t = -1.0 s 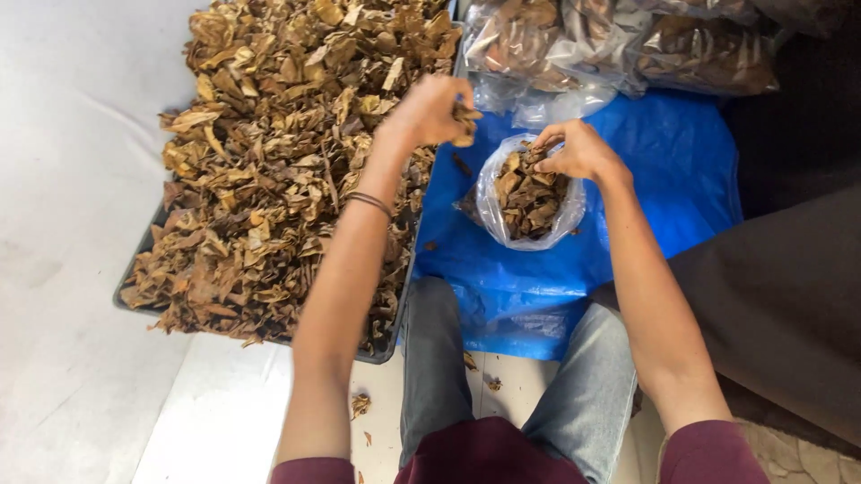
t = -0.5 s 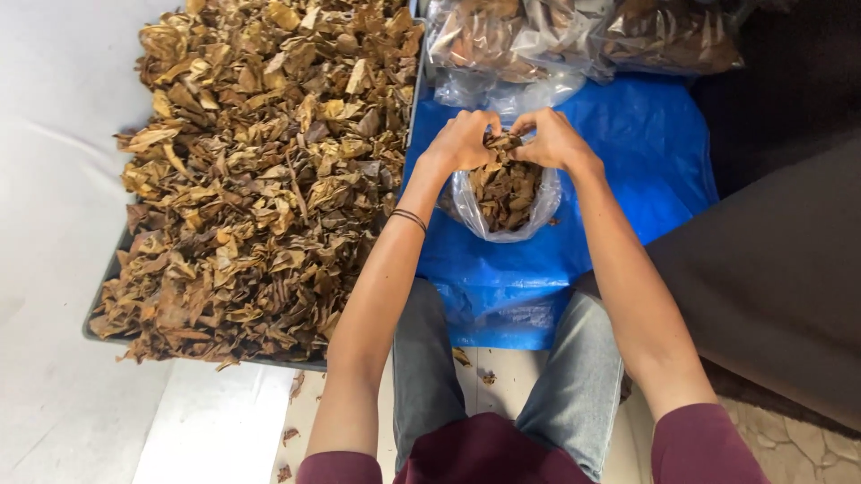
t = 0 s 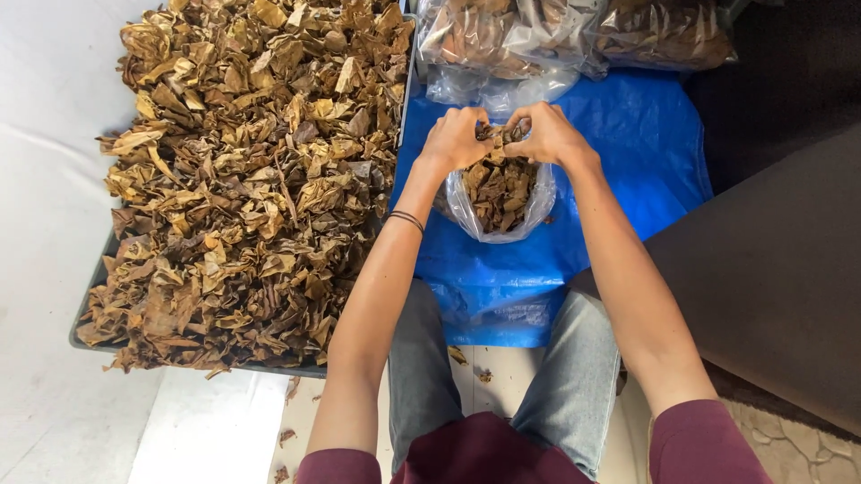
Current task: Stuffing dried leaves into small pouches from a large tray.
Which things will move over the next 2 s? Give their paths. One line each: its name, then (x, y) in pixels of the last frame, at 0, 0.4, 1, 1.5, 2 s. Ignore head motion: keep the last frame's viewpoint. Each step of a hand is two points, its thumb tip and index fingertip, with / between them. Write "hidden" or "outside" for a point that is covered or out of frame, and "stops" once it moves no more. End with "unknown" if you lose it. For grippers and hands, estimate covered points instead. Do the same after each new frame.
left hand: (491, 144)/(484, 127) (488, 137)/(482, 122) (509, 195)/(513, 179) (511, 192)/(521, 174) (525, 213)/(528, 205)
right hand: (509, 150)/(510, 132) (518, 153)/(512, 131) (531, 171)/(550, 145) (539, 194)/(560, 175) (556, 178)/(566, 160)

